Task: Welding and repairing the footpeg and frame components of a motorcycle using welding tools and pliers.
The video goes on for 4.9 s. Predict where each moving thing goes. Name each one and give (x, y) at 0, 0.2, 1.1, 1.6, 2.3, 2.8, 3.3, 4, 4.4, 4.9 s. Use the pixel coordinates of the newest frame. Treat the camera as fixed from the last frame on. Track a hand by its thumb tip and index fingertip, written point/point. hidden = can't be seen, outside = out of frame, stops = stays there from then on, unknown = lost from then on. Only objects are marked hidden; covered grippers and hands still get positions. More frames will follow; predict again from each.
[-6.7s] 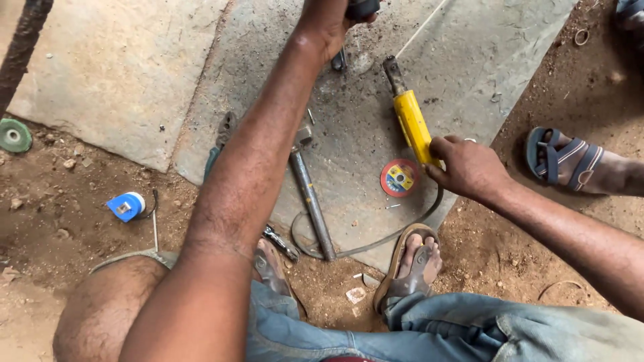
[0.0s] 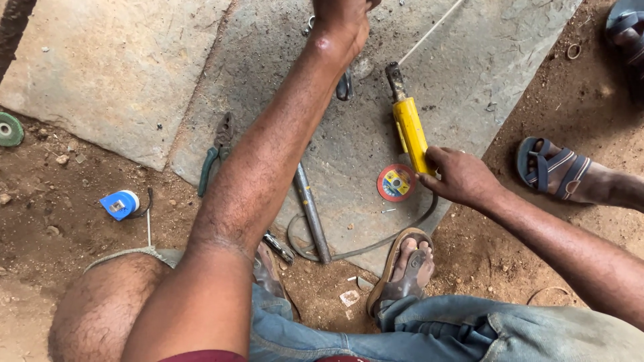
yellow welding electrode holder: (409, 129) (410, 128) (410, 124) (412, 120) (414, 121) (521, 166) outside outside outside outside
black footpeg and side stand assembly: (345, 84) (346, 82) hidden hidden outside outside outside outside outside outside
left hand: outside/(332, 0) (322, 12)/(316, 42) unknown
right hand: (421, 177)/(432, 163) (423, 175)/(434, 160) (423, 172)/(434, 157) (423, 170)/(434, 153) (421, 159)/(436, 126) (508, 194)/(520, 166) (624, 219)/(638, 214) (590, 102)/outside (577, 81)/outside (565, 93)/outside

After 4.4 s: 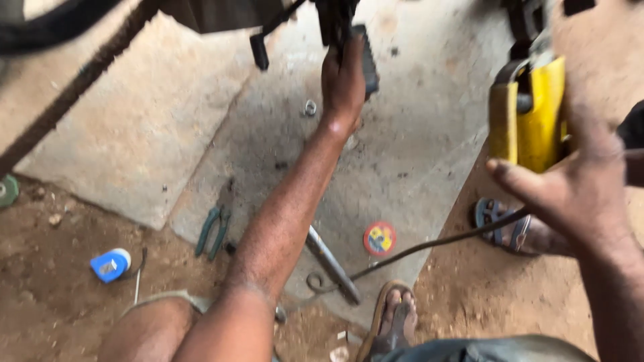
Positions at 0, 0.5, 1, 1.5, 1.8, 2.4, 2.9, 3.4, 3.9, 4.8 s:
yellow welding electrode holder: (529, 106) (528, 110) (528, 127) (529, 124) (529, 110) (539, 120) (553, 121) (572, 185) (496, 177) (493, 181)
black footpeg and side stand assembly: (365, 60) (359, 69) (358, 70) (360, 69) (359, 69) (359, 70) (359, 66) (365, 64) (359, 76) (362, 74)
right hand: (495, 164)/(563, 72) (490, 171)/(553, 81) (513, 154)/(540, 98) (529, 144)/(532, 112) (497, 154)/(544, 84) (537, 139)/(528, 111) (511, 180)/(596, 83) (516, 238)/(554, 177) (464, 210)/(510, 156) (463, 217)/(509, 160)

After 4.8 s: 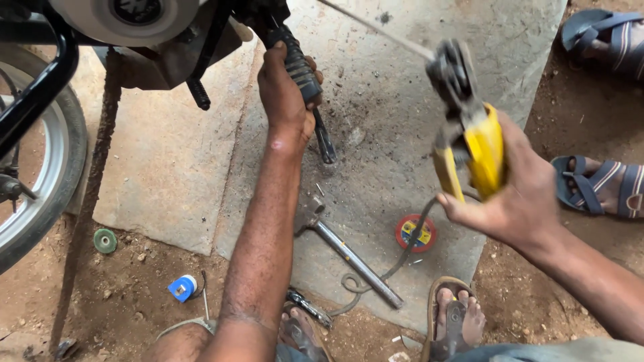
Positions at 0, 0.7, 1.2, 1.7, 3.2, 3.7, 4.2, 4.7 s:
yellow welding electrode holder: (473, 143) (424, 124) (408, 130) (424, 131) (409, 138) stops
right hand: (441, 195)/(489, 109) (406, 177)/(445, 84) (403, 185)/(432, 91) (406, 185)/(451, 91) (396, 196)/(435, 102) stops

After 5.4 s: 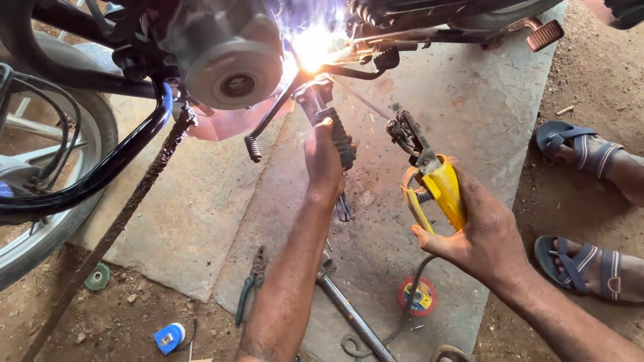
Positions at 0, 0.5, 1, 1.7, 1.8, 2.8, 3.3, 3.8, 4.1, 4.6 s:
yellow welding electrode holder: (438, 185) (437, 185) (478, 208) (439, 238) (439, 239) (451, 265) stops
black footpeg and side stand assembly: (337, 134) (336, 136) (331, 135) (320, 137) (320, 137) (316, 157) (312, 178) stops
black gear shift lever: (306, 73) (306, 73) (306, 73) (306, 73) (306, 73) (306, 73) (306, 73) (289, 113) (310, 107) (304, 159)
left hand: (326, 122)/(338, 125) (326, 120)/(337, 131) (325, 121)/(336, 133) (326, 111)/(339, 121) (326, 110)/(339, 121) (332, 120)/(338, 121) (297, 170)/(297, 174) (262, 128)/(267, 125) (270, 134)/(275, 131) (249, 173)/(252, 183)
right hand: (418, 234)/(452, 158) (421, 236)/(452, 160) (457, 254)/(494, 180) (461, 260)/(455, 228) (461, 262)/(454, 229) (406, 99)/(419, 94) unknown

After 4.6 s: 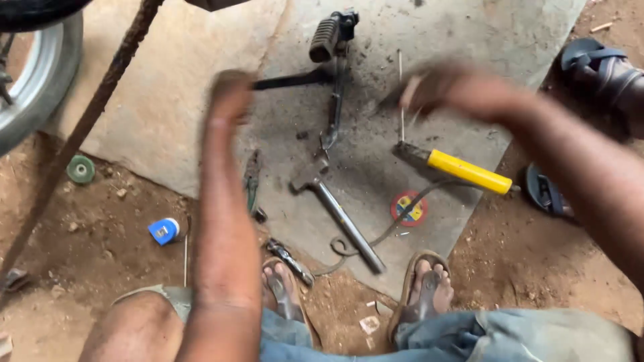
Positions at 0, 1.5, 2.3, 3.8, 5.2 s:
yellow welding electrode holder: (459, 169) (414, 289) (429, 286) (402, 148) (387, 96)
black footpeg and side stand assembly: (332, 48) (267, 25) outside (279, 0) outside
black gear shift lever: (307, 78) (209, 137) stops
left hand: (250, 81)/(252, 93) (343, 70)/(337, 66) (347, 52)/(338, 49) (353, 59)/(351, 61) (351, 59)/(342, 52)
right hand: (417, 113)/(402, 96) (356, 311)/(433, 259) (371, 319)/(442, 269) (357, 177)/(426, 132) (340, 129)/(395, 90)

